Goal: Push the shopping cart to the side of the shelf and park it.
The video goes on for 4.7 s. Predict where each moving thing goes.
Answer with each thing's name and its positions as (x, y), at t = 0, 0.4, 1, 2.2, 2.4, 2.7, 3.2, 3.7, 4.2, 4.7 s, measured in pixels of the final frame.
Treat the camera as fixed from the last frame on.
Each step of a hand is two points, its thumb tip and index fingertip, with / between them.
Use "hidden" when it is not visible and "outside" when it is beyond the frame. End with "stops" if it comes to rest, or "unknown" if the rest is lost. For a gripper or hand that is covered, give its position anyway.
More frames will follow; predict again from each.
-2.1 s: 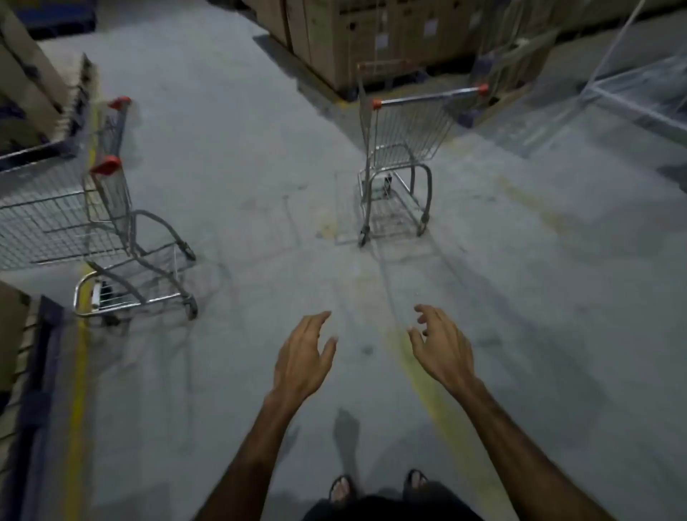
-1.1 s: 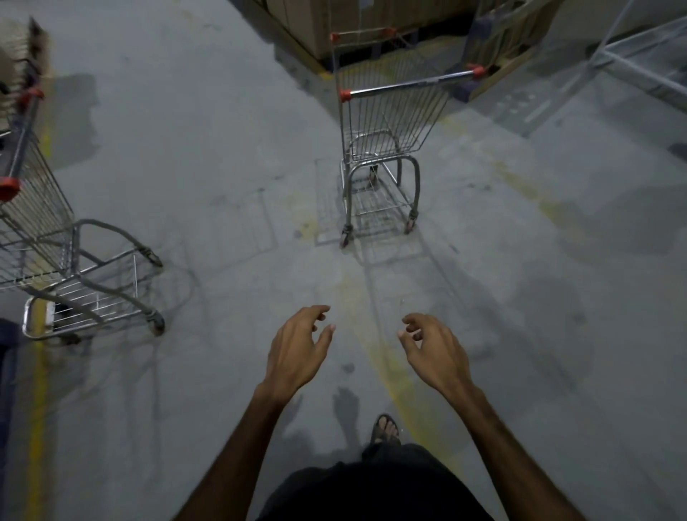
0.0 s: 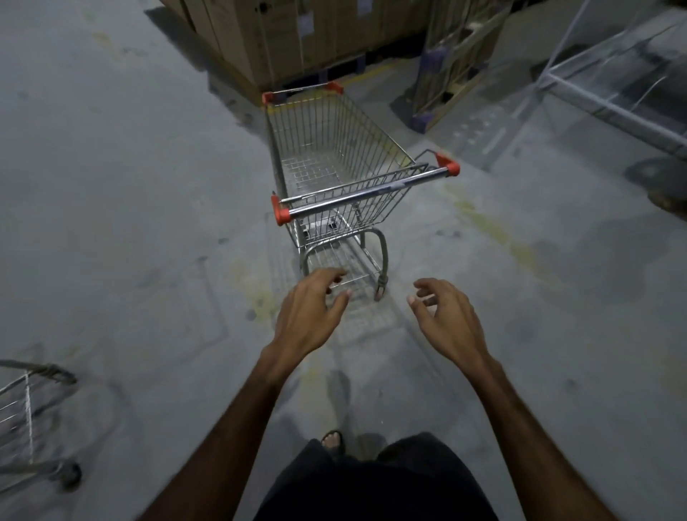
wire shopping cart with two red front corners: (339, 177) (339, 177) (324, 177) (222, 229) (185, 253) (125, 306) (39, 434) outside outside outside
left hand: (348, 288)/(346, 271) (350, 213)/(345, 202) (351, 190)/(328, 211) (256, 256)/(231, 299) (225, 284)/(206, 332) (186, 330)/(175, 384) (145, 386)/(167, 444) (184, 442)/(232, 468) outside outside
right hand: (410, 295)/(414, 285) (414, 206)/(417, 195) (399, 177)/(414, 188) (300, 233)/(325, 222) (268, 252)/(293, 234) (221, 281)/(244, 253) (158, 325)/(166, 292) (167, 380)/(148, 354) (215, 492)/(168, 462) outside

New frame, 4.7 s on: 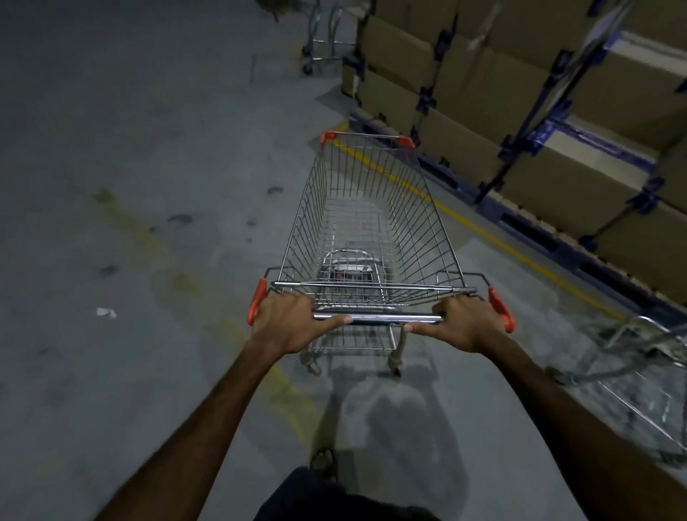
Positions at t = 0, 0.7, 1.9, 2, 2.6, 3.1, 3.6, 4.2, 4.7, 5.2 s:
wire shopping cart with two red front corners: (361, 236) (297, 136) (206, 30) (201, 25) outside outside outside outside outside outside
left hand: (349, 315)/(303, 326) (295, 191)/(254, 209) (210, 64)/(186, 86) (205, 59)/(181, 76) (178, 20)/(158, 36) outside/(149, 10) outside outside outside outside
right hand: (406, 326)/(449, 330) (336, 194)/(370, 200) (239, 66)/(268, 77) (234, 59)/(262, 72) (202, 17)/(226, 29) outside/(208, 11) outside outside outside outside

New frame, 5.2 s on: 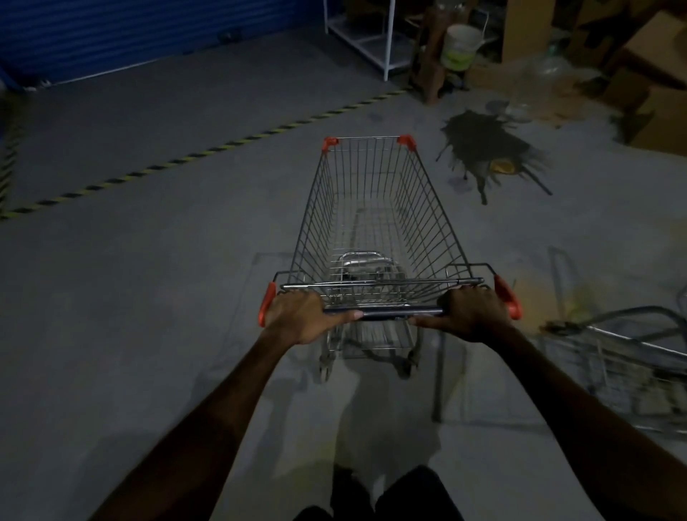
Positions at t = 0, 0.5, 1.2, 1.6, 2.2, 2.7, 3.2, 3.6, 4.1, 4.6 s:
wire shopping cart with two red front corners: (370, 234) (382, 162) (388, 96) (385, 69) (380, 37) (376, 17) (371, 4) outside outside outside
left hand: (362, 312)/(312, 327) (381, 179)/(344, 204) (389, 83)/(360, 105) (387, 48)/(361, 68) (383, 10)/(365, 33) outside/(363, 4) outside outside outside outside
right hand: (411, 320)/(448, 319) (417, 188)/(445, 196) (416, 87)/(437, 101) (411, 54)/(432, 65) (403, 13)/(420, 22) outside outside outside outside outside

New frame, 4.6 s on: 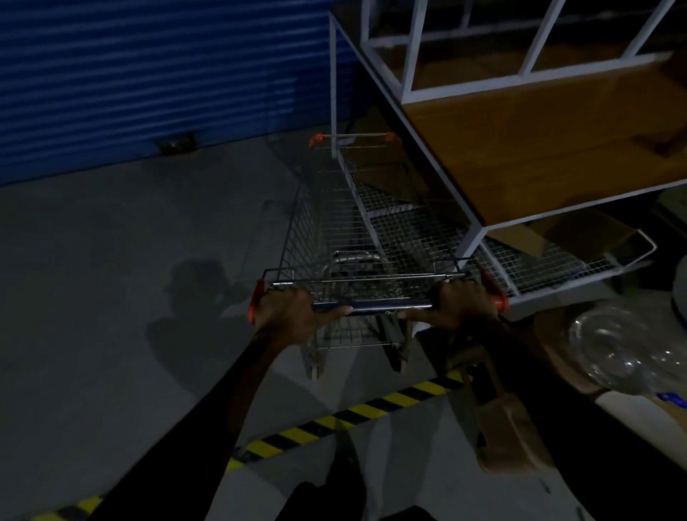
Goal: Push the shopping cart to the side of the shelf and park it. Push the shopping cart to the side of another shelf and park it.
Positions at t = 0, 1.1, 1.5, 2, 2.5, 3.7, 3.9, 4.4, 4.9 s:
left hand: (349, 309)/(299, 319) (348, 346)/(329, 326) (308, 500)/(285, 481) outside unknown
right hand: (405, 314)/(450, 311) (425, 322)/(428, 307) (364, 428)/(362, 413) outside outside unknown

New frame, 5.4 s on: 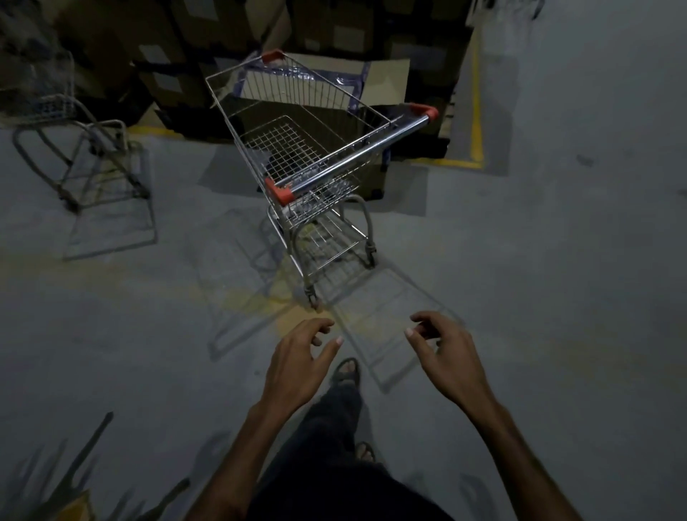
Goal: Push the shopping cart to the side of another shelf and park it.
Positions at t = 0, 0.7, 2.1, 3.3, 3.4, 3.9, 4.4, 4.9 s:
wire shopping cart with one red front corner: (308, 161) (308, 161) (308, 168) (464, 208) (481, 213) (583, 262) outside outside
left hand: (338, 336)/(334, 321) (354, 163)/(353, 160) (385, 167)/(353, 196) (487, 270)/(441, 263) (499, 274)/(448, 266) (540, 274)/(492, 249) (598, 309)/(571, 268) (673, 469)/(656, 404)
right hand: (409, 330)/(411, 321) (408, 157)/(408, 153) (415, 151)/(437, 148) (543, 285)/(565, 281) (557, 294)/(584, 300) (587, 318)/(611, 361) (624, 363)/(619, 425) outside

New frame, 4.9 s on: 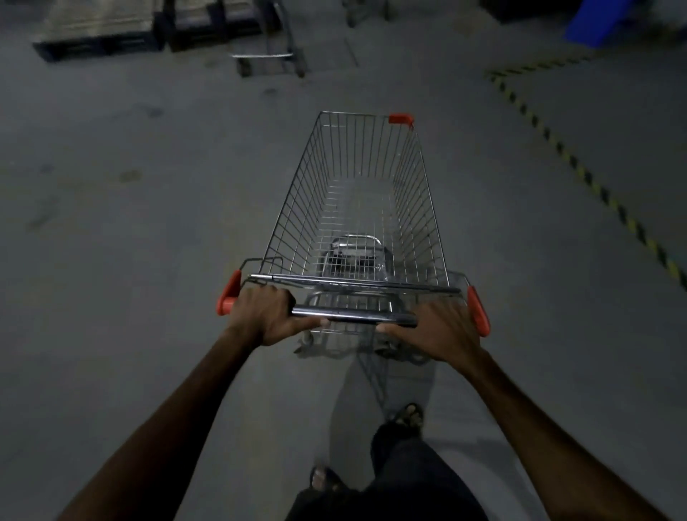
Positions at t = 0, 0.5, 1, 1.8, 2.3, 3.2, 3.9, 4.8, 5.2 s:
wire shopping cart with one red front corner: (357, 226) (534, 210) (673, 220) outside outside outside outside outside outside
left hand: (325, 320)/(277, 321) (472, 285)/(419, 271) (574, 267)/(526, 240) outside outside outside outside outside outside
right hand: (378, 326)/(425, 333) (528, 308)/(561, 333) (631, 299)/(645, 340) outside outside outside outside outside outside

